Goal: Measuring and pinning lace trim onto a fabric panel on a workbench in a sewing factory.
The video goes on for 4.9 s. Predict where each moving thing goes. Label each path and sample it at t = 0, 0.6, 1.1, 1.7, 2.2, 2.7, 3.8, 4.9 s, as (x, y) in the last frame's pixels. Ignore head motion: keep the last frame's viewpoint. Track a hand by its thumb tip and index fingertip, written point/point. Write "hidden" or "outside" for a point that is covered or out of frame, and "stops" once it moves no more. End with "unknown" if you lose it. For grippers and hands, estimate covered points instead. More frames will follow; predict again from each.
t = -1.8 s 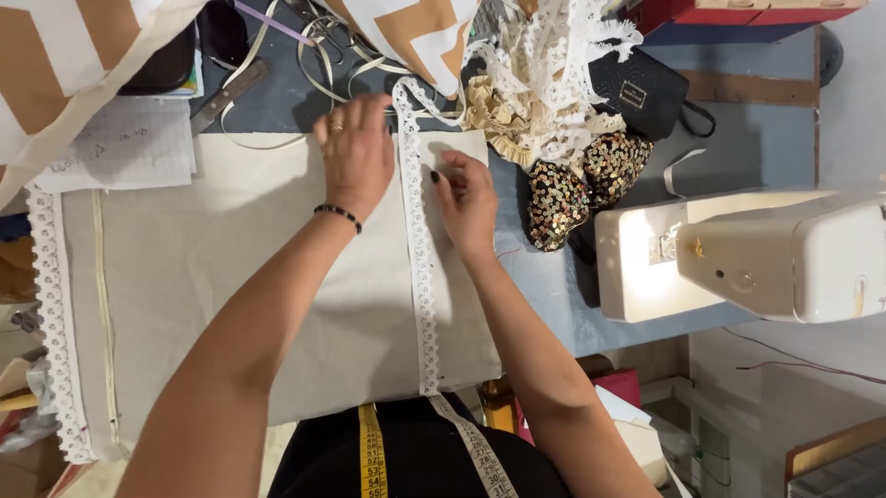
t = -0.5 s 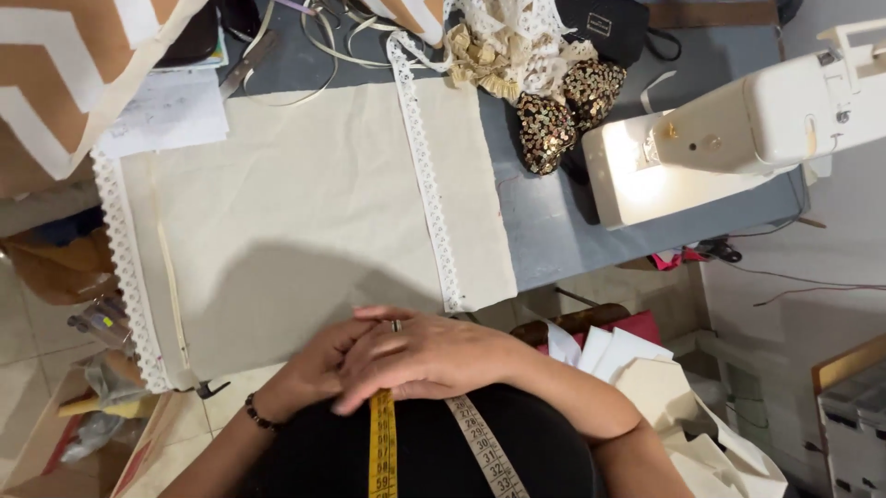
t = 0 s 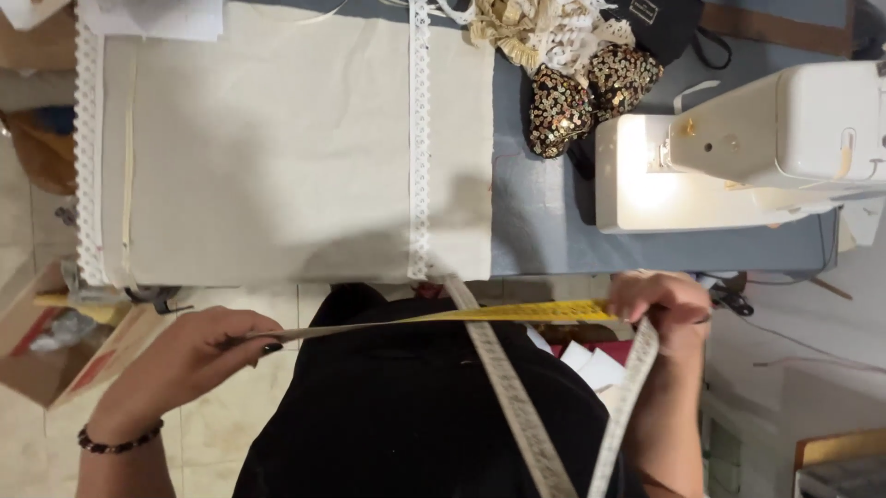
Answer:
yellow and white measuring tape: (554, 311) (510, 257) (471, 223) (474, 227) (473, 228) (476, 226) (478, 228) (472, 120)
left hand: (270, 343)/(282, 348) (496, 255)/(505, 248) (452, 268)/(461, 241) (465, 277)/(448, 233) (465, 277)/(450, 233) (464, 276)/(449, 233) (462, 276)/(451, 233) (487, 170)/(455, 121)
right hand: (701, 314)/(631, 320) (520, 251)/(513, 265) (489, 231)/(489, 220) (494, 231)/(492, 224) (496, 231)/(494, 223) (504, 226)/(502, 218) (503, 229)/(501, 220) (497, 118)/(494, 116)

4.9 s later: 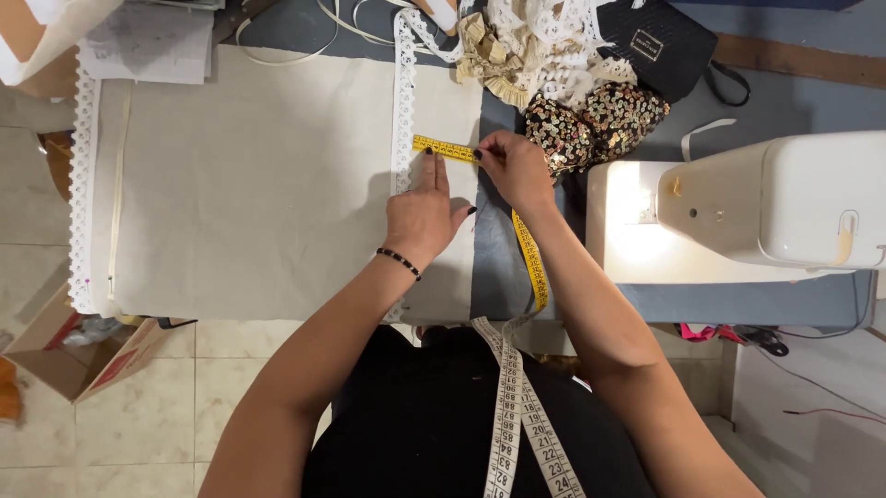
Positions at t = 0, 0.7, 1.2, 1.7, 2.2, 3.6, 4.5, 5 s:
yellow and white measuring tape: (462, 152) (460, 155) (465, 155) (464, 155) (468, 159) (452, 300) stops
long white lace strip: (403, 166) (403, 166) (403, 166) (403, 166) (403, 166) (403, 205) (401, 211) (403, 193)
left hand: (467, 210)/(436, 158) (463, 205)/(432, 156) (463, 204)/(431, 156) (459, 207)/(430, 157) (457, 207)/(433, 158) (397, 338)/(406, 324) (413, 331)/(417, 307) (415, 334)/(418, 309)
right hand: (482, 155)/(480, 152) (482, 154)/(480, 149) (494, 147)/(485, 142) (491, 150)/(488, 144) (496, 155)/(490, 149) (478, 305)/(480, 301) (481, 300)/(479, 295) (485, 299)/(482, 292)

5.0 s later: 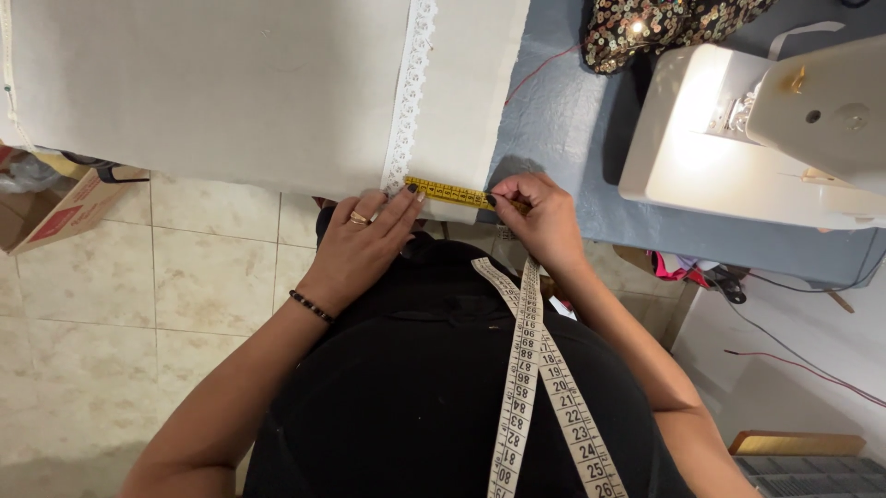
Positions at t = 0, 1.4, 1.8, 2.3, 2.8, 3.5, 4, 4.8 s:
yellow and white measuring tape: (462, 195) (549, 249) (641, 366) (606, 379) (503, 355) (80, 490) (23, 368) (17, 125)
left hand: (411, 229)/(420, 200) (396, 235)/(406, 224) (567, 343)/(603, 316) (537, 329)/(576, 312) (469, 325)/(474, 316) (64, 438)/(103, 444) (6, 342)/(53, 321) (49, 254)/(66, 248)
right hand: (498, 201)/(497, 192) (573, 265)/(560, 245) outside outside (642, 388)/(598, 384) outside (99, 309)/(114, 274) outside

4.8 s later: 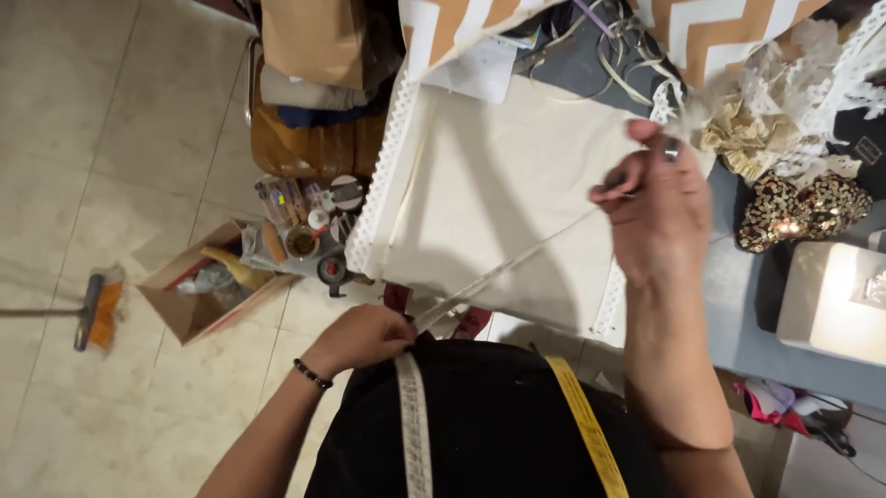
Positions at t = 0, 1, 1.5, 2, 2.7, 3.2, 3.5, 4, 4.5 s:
yellow and white measuring tape: (491, 274) (433, 286) (461, 299) (482, 294) (463, 271) (460, 265) stops
cream fabric panel with lace edge: (526, 208) (526, 208) (523, 199) (517, 199) (506, 212) (508, 210) (505, 211) (505, 214) (503, 218)
left hand: (410, 347)/(410, 344) (365, 208)/(372, 192) (363, 280)/(365, 276) (373, 266)/(368, 275) (371, 275)/(371, 289) (373, 277)/(372, 290) (367, 276)/(368, 289) (369, 276)/(369, 287) (371, 287)/(370, 302)
right hand: (658, 141)/(635, 128) (469, 208)/(461, 212) (495, 230)/(495, 229) (490, 229)/(492, 225) (412, 155)/(421, 149) (408, 131)/(422, 132) (410, 139)/(425, 136) (406, 134)/(430, 127) (444, 105)/(445, 108)

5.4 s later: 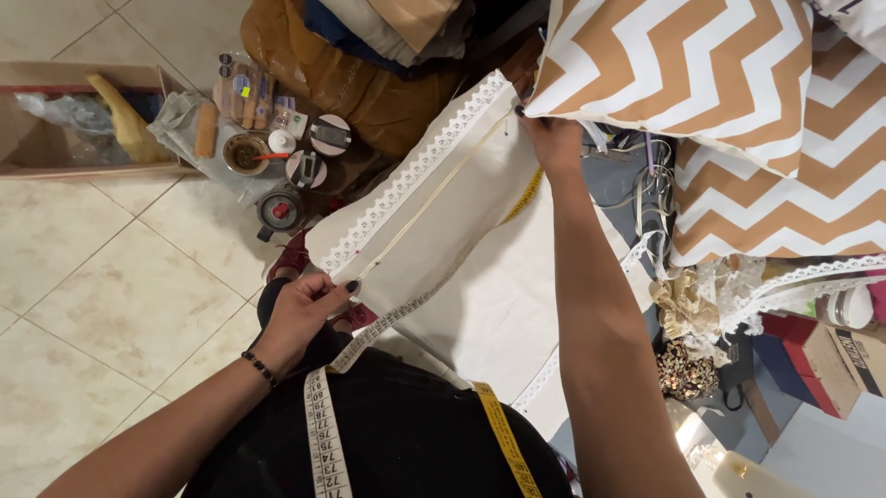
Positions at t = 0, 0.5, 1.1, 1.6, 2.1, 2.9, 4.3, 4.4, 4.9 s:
yellow and white measuring tape: (457, 268) (456, 264) (458, 265) (461, 263) (464, 260) (448, 288) stops
cream fabric panel with lace edge: (485, 270) (483, 268) (485, 267) (488, 265) (498, 260) (520, 255) (529, 255) (531, 254) (537, 232)
left hand: (359, 286)/(348, 300) (357, 283)/(346, 297) (356, 282)/(343, 297) (359, 282)/(345, 303) (385, 238)/(373, 243) (492, 119)/(502, 106) (510, 103)/(522, 72) (507, 109)/(512, 82) (417, 234)/(433, 207)
right hand: (515, 109)/(533, 112) (514, 108)/(521, 106) (519, 106)/(523, 108) (518, 96)/(522, 100) (534, 107)/(539, 105) (516, 138)/(520, 145) (535, 151)/(521, 148) (510, 174)/(496, 169) (472, 173)/(460, 169)

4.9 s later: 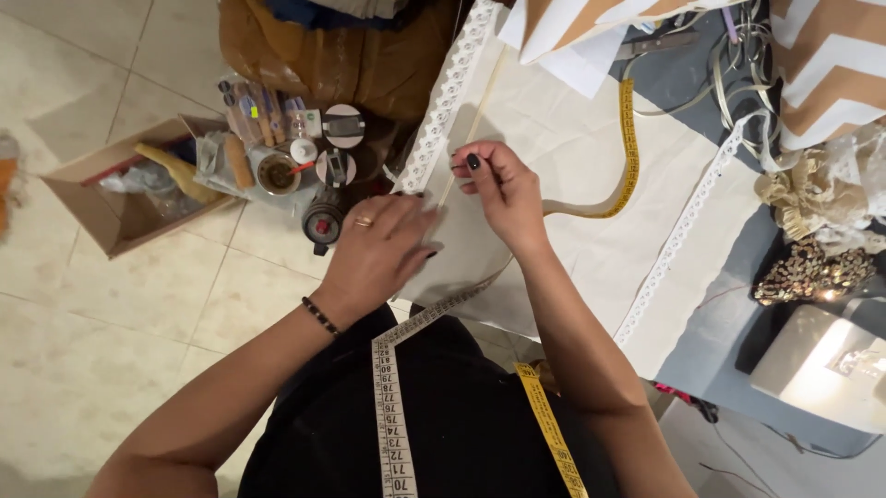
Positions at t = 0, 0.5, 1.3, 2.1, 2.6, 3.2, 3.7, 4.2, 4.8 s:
cream fabric panel with lace edge: (568, 208) (555, 209) (555, 209) (548, 222) (536, 219) (557, 207) stops
left hand: (435, 243)/(441, 211) (442, 248)/(445, 216) (420, 258)/(429, 233) (404, 302)/(388, 311) (399, 303)/(399, 305) (458, 289)/(440, 245) (447, 233)/(438, 212) (438, 214)/(441, 198) (437, 229)/(458, 184)
right hand: (474, 157)/(460, 157) (482, 156)/(468, 153) (475, 231)/(464, 226) (443, 245)/(430, 241) (446, 232)/(433, 229) (477, 204)/(465, 197) (468, 207)/(461, 204) (481, 225)/(474, 220) (463, 232)/(457, 221)

